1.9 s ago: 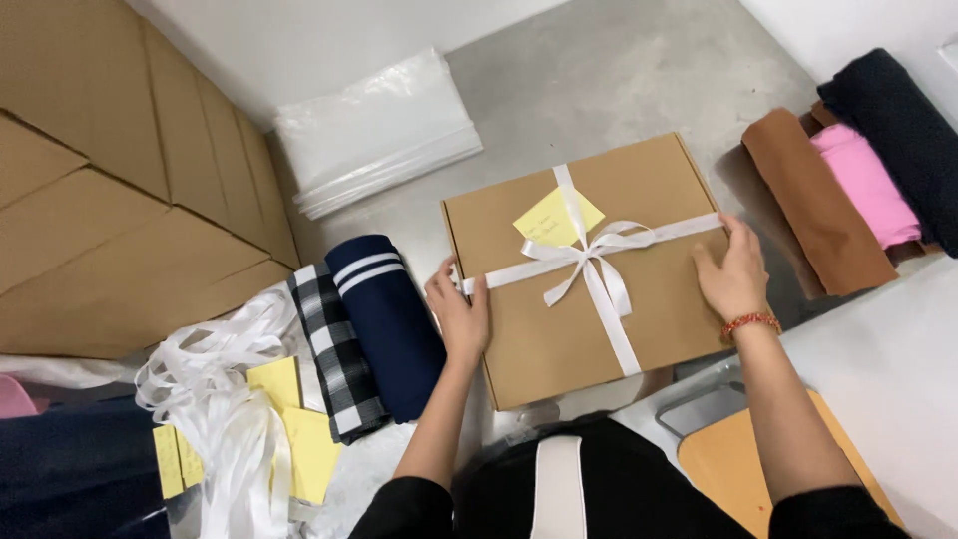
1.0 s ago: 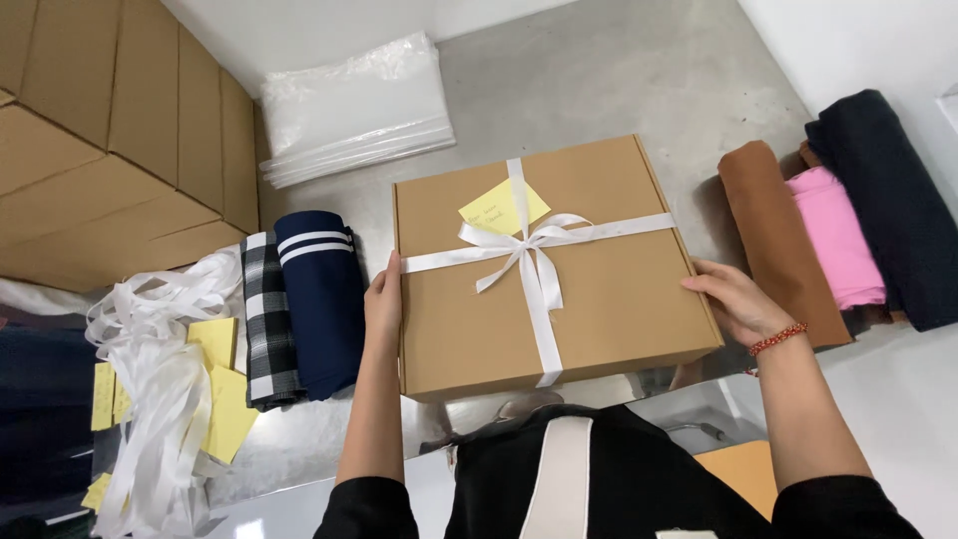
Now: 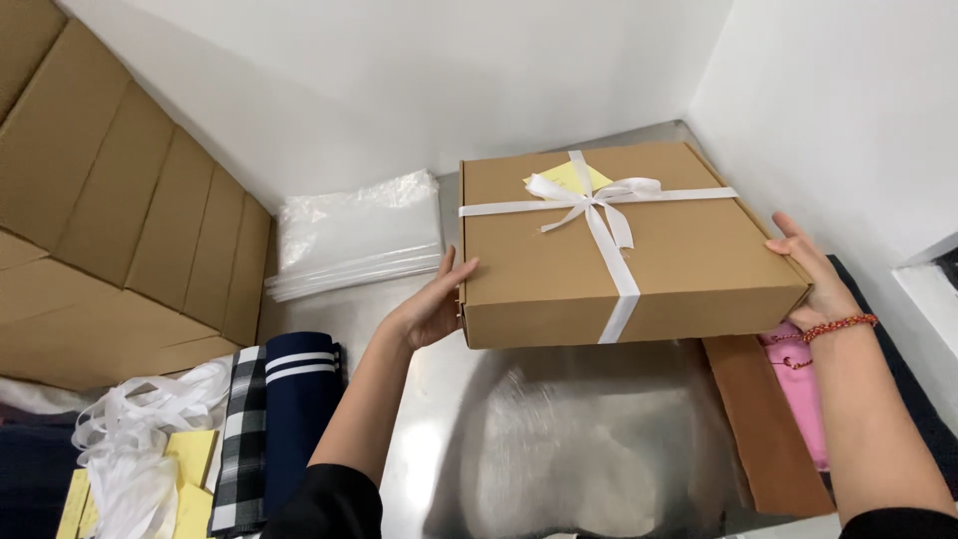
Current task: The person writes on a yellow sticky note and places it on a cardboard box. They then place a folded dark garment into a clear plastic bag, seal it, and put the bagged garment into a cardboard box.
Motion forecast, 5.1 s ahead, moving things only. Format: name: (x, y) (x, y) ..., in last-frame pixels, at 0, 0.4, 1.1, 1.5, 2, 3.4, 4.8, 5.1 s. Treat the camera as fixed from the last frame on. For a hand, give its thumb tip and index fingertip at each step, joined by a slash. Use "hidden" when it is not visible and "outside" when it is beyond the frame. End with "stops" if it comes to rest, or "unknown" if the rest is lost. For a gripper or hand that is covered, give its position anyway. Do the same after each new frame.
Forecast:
cardboard gift box with white ribbon and yellow note: (611, 243) (630, 224) (645, 198) (643, 184) (668, 182) stops
clear plastic bag: hidden hidden hidden hidden hidden hidden (337, 239) (354, 260)
left hand: (475, 261)/(449, 248) (516, 217)/(522, 233) (605, 206)/(565, 208) (583, 248)/(554, 210) (468, 322)/(456, 303) (304, 301)/(286, 293) (256, 252)/(234, 216) (255, 247)/(250, 229)
right hand: (775, 240)/(774, 216) (794, 187)/(764, 189) (712, 218)/(739, 224) (700, 211)/(721, 218) (606, 206)/(636, 182) (400, 275)/(413, 273) (438, 229)/(443, 219) (446, 250)/(447, 242)

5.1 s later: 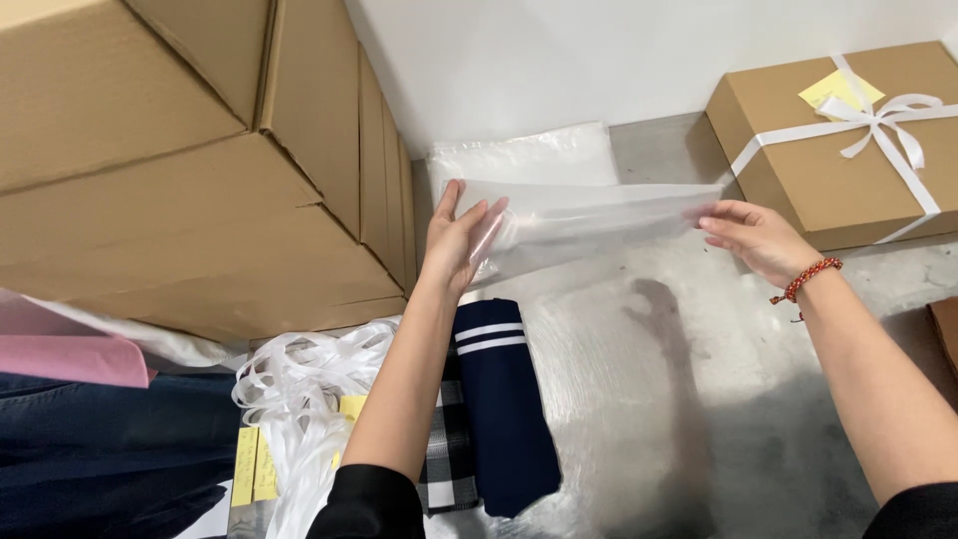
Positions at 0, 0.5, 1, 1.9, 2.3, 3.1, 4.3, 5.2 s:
clear plastic bag: (587, 228) (632, 297) (653, 340) (682, 357) (691, 361) (703, 368) (741, 388) (782, 371)
left hand: (485, 205)/(457, 182) (507, 250)/(469, 230) (587, 386)/(553, 342) (661, 491)/(655, 497) (680, 512)/(683, 531) (648, 511)/outside (741, 504)/(741, 516) (815, 525)/outside
right hand: (702, 224)/(693, 213) (766, 282)/(765, 290) (844, 409)/(841, 404) (728, 464)/(710, 470) (684, 508)/(692, 538) (865, 443)/(863, 464) (850, 486)/(837, 501) (689, 362)/(714, 298)

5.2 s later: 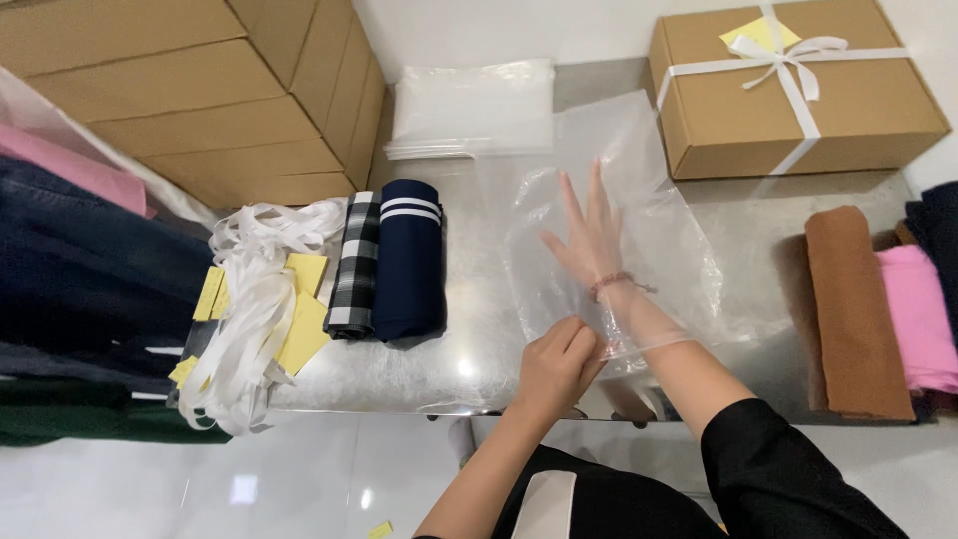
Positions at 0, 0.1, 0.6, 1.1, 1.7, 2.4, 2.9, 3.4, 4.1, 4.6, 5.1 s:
clear plastic bag: (599, 225) (597, 220) (608, 241) (617, 240) (608, 235) (617, 255) (621, 279) (628, 273) (616, 270) (607, 260) (598, 260)
rolled black garment: (942, 247) (942, 247) (942, 247) outside outside (761, 425) (650, 319) (630, 294) (591, 248) (564, 208) (545, 172)
left hand: (601, 345)/(585, 356) (606, 349)/(592, 350) (620, 365)/(641, 372) (626, 359)/(652, 331) (596, 355)/(631, 319) (589, 367)/(632, 330) (624, 386)/(663, 363) (588, 375)/(563, 344) (570, 379)/(534, 333) (545, 360)/(511, 314) (540, 359)/(504, 310)
right hand: (543, 228)/(562, 169) (560, 254)/(574, 199) (791, 349)/(784, 340) outside outside (701, 380)/(695, 354) (640, 317)/(631, 322) (602, 307)/(626, 269) (578, 322)/(563, 285) (568, 272)/(560, 236) (512, 243)/(528, 206)

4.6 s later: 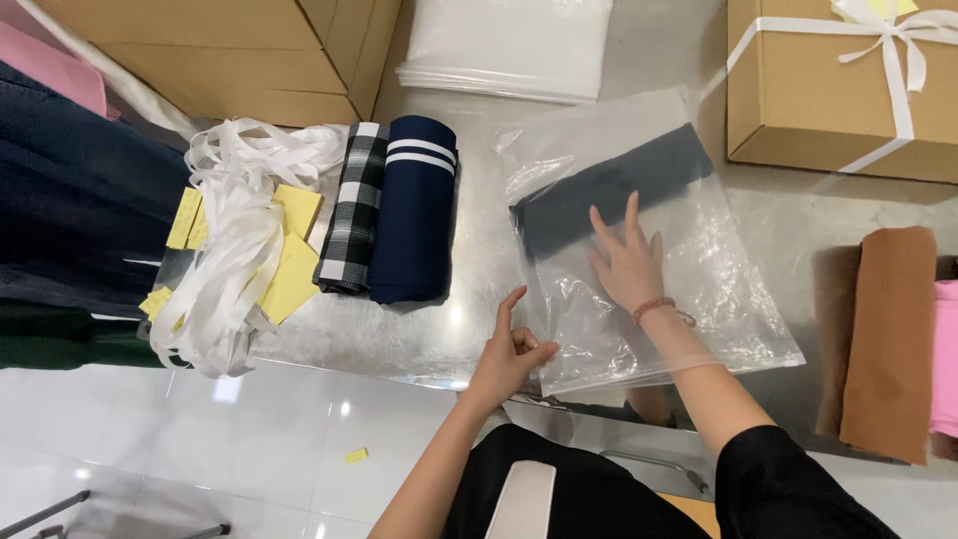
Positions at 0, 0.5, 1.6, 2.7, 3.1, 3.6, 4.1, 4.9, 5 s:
clear plastic bag: (641, 247) (629, 244) (622, 257) (600, 302) (587, 290) stops
rolled black garment: (611, 187) (592, 137) (597, 150) (581, 189) stops
left hand: (555, 350)/(524, 291) (551, 350)/(517, 287) (534, 336)/(506, 302) (544, 272)/(527, 214) (566, 283)/(559, 247) (557, 281)/(546, 241) (540, 293)/(512, 259) (587, 379)/(567, 331) (616, 404)/(607, 354)
right hand: (591, 251)/(589, 209) (532, 207)/(557, 165) (644, 345)/(648, 308) (628, 229)/(632, 191) (575, 284)/(572, 251) (569, 264)/(567, 240) (601, 284)/(616, 256) (644, 356)/(666, 323) (638, 365)/(662, 331)

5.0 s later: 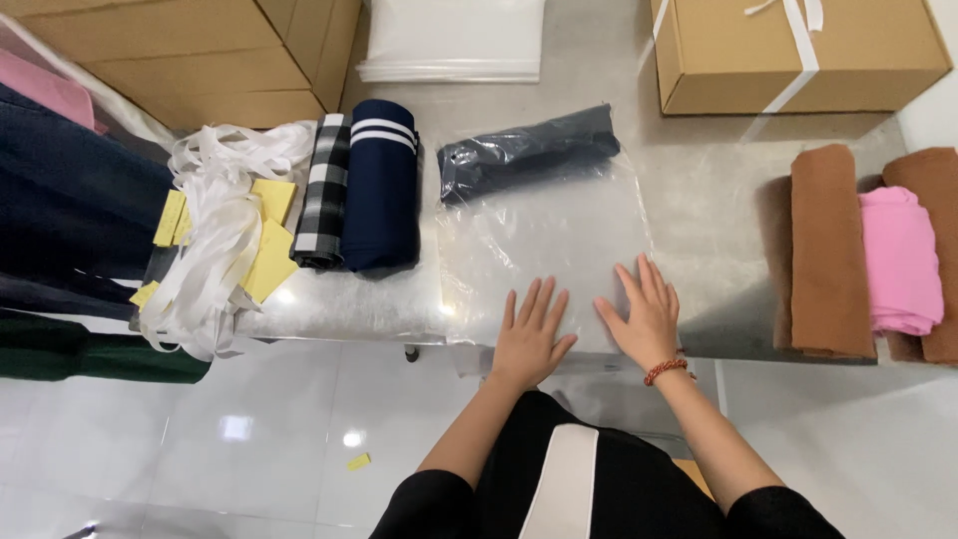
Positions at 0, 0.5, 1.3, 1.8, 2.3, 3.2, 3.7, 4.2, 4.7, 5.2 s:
clear plastic bag: (542, 240) (548, 237) (541, 246) (544, 249) (549, 229) (542, 224) (551, 240) (550, 239) (532, 124) (540, 196)
left hand: (578, 336)/(566, 292) (605, 352)/(604, 312) (648, 356)/(652, 338) (676, 321)/(666, 328) (606, 323)/(597, 330) (450, 323)/(450, 347) (445, 256)/(431, 247) (449, 241)/(452, 249) (414, 106)/(421, 123) (435, 246)/(434, 262)
right hand: (596, 298)/(617, 268) (682, 334)/(682, 332) (682, 340)/(675, 331) (683, 313)/(673, 328) (682, 293)/(676, 301) (676, 261)/(675, 282) (661, 237)/(663, 231) (638, 214)/(642, 221) (661, 80)/(664, 98) (665, 222)/(660, 232)

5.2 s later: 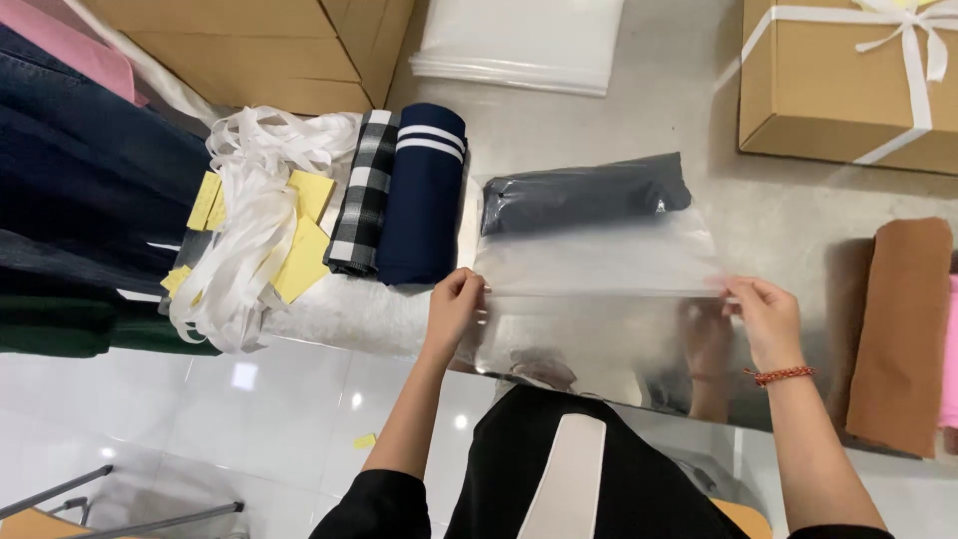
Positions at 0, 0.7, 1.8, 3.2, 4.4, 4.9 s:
clear plastic bag: (596, 237) (592, 245) (597, 264) (599, 274) stops
rolled black garment: (584, 195) (584, 195) (596, 228) (596, 272) stops
left hand: (476, 279)/(475, 297) (497, 243)/(470, 226) (496, 223)/(497, 233) (491, 216)/(497, 224) (510, 231)/(494, 228) (592, 272)/(580, 236)
right hand: (728, 280)/(720, 289) (714, 231)/(715, 230) (671, 195)/(675, 215) (698, 209)/(697, 226) (690, 238)/(700, 233) (636, 237)/(645, 214)

